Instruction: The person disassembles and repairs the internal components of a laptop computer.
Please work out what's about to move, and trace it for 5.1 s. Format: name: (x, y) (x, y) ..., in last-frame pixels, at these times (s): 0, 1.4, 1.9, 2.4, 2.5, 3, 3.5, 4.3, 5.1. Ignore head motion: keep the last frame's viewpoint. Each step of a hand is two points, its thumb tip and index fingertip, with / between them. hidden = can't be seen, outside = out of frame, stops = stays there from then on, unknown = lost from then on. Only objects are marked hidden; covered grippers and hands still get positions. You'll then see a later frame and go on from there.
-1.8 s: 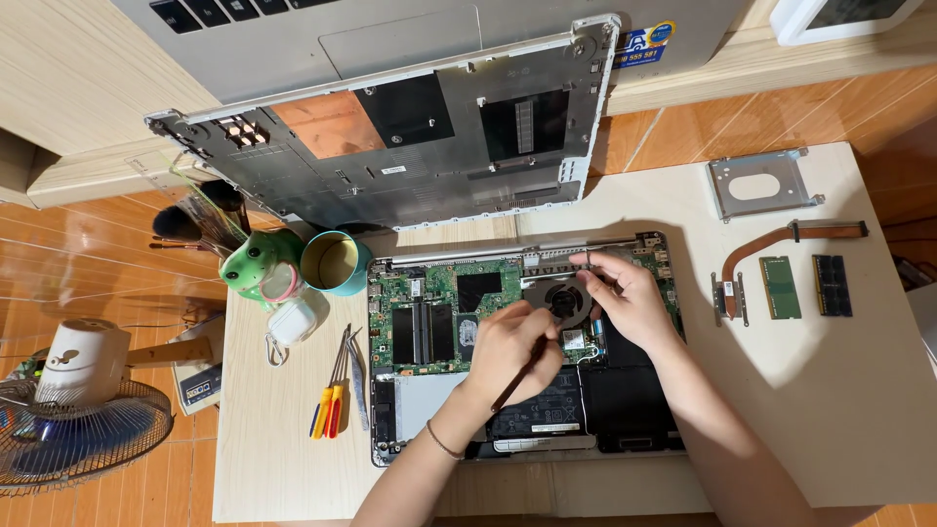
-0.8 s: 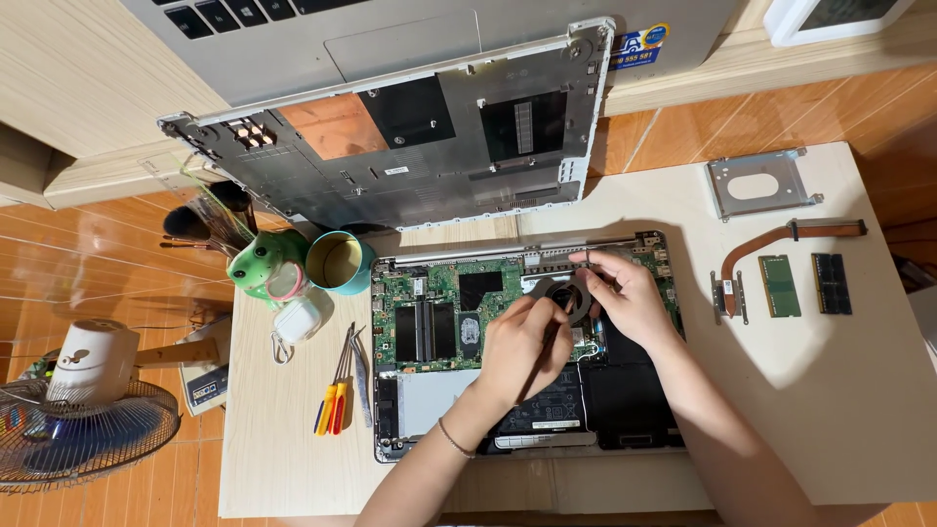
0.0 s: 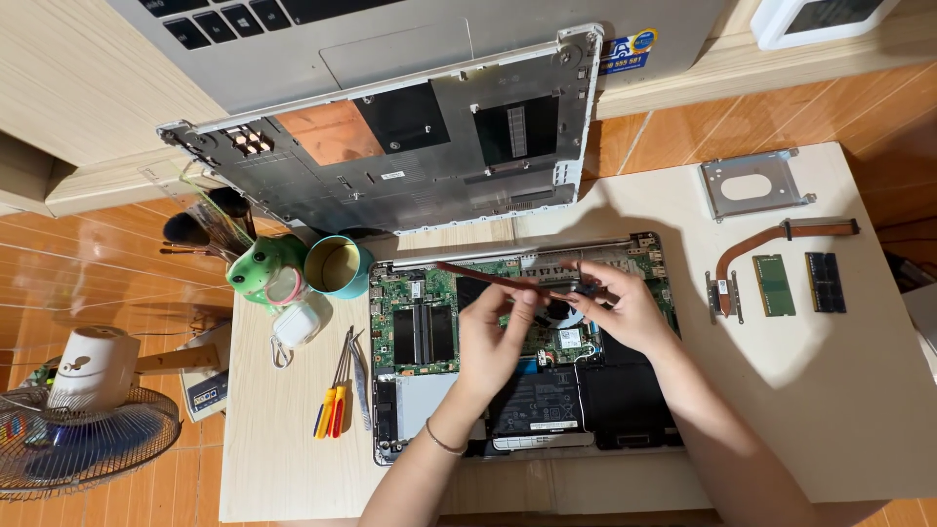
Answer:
silver and black laptop cooling fan: (558, 293) (566, 315) (562, 315) (564, 314) (565, 313) (560, 313) (554, 304) (546, 302) (544, 304)
thin brown-handled brush: (489, 278) (521, 350) (519, 350) (512, 343) (516, 342) (508, 336) (484, 380) (529, 366) (508, 376)
left hand: (532, 294)/(535, 289) (550, 332)/(545, 323) (527, 346)/(519, 341) (537, 334)/(535, 323) (541, 333)/(539, 322) (514, 334)/(510, 332) (506, 349)/(506, 340) (542, 346)/(536, 333) (532, 352)/(528, 341)
right hand: (573, 299)/(565, 262) (572, 322)/(565, 304) (570, 322)/(565, 310) (569, 321)/(561, 308) (568, 319)/(563, 307) (566, 318)/(557, 305) (570, 307)/(562, 290) (570, 301)/(563, 283) (564, 308)/(555, 278)

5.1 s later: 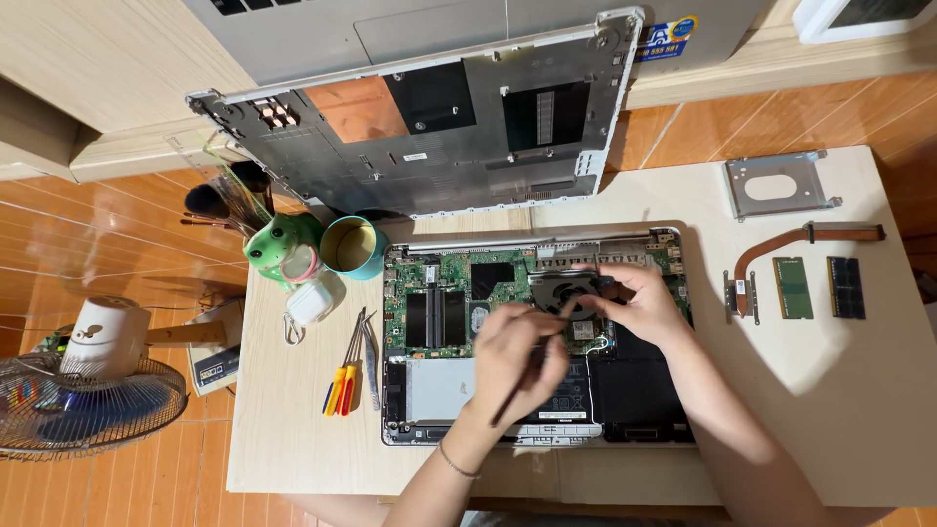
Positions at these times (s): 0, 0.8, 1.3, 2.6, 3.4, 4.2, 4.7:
silver and black laptop cooling fan: (565, 294) (571, 294) (558, 313) (573, 299) (574, 340) (570, 327) (573, 325)
thin brown-handled brush: (533, 362) (514, 333) (485, 361) (484, 350) (484, 378) (517, 368) (539, 366)
left hand: (557, 339)/(555, 328) (546, 315)/(538, 310) (505, 330)/(493, 332) (502, 318)/(492, 319) (498, 372)/(504, 361) (530, 356)/(531, 339) (553, 351)/(552, 342)
right hand: (585, 299)/(577, 268) (584, 307)/(575, 279) (567, 321)/(563, 301) (587, 300)/(581, 283) (613, 379)/(591, 359) (604, 326)/(600, 294) (603, 327)/(597, 298)

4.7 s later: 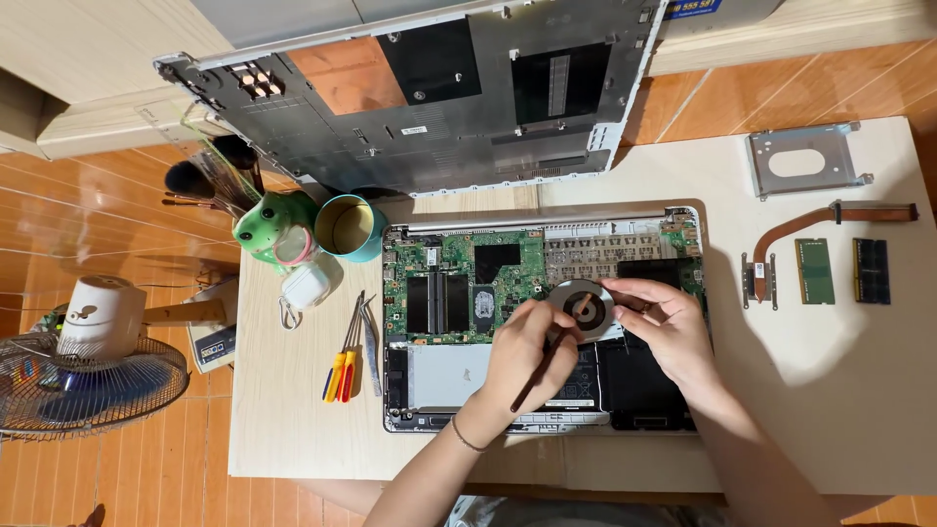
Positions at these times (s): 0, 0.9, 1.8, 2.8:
thin brown-handled brush: (549, 354) (563, 359) (565, 370) (553, 338)
left hand: (564, 339)/(564, 329) (572, 351)/(574, 333) (577, 350)/(578, 344) (568, 323)/(564, 319)

